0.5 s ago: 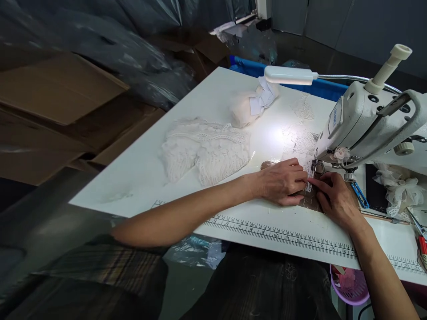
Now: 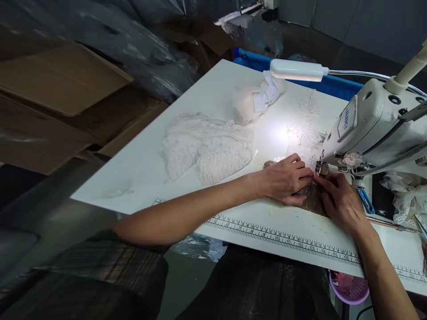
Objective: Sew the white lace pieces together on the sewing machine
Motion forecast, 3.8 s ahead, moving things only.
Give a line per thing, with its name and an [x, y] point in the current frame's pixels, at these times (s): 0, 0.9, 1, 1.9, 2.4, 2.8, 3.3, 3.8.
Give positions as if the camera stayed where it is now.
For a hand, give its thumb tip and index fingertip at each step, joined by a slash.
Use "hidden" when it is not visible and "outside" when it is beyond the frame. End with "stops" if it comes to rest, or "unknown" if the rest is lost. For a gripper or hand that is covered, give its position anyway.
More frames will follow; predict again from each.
white lace piece: [307, 149] [305, 146] [305, 145] [304, 143] [294, 165] [288, 174] [286, 169] [286, 169]
left hand: [305, 196]/[306, 182] [307, 193]/[310, 175] [307, 193]/[311, 174] [312, 188]/[315, 159] [296, 155]/[299, 156] [299, 163]/[292, 163] [288, 152]/[295, 146] [284, 158]/[294, 145]
right hand: [323, 188]/[313, 175] [323, 187]/[315, 173] [325, 186]/[318, 172] [334, 179]/[332, 174] [352, 155]/[345, 157] unknown

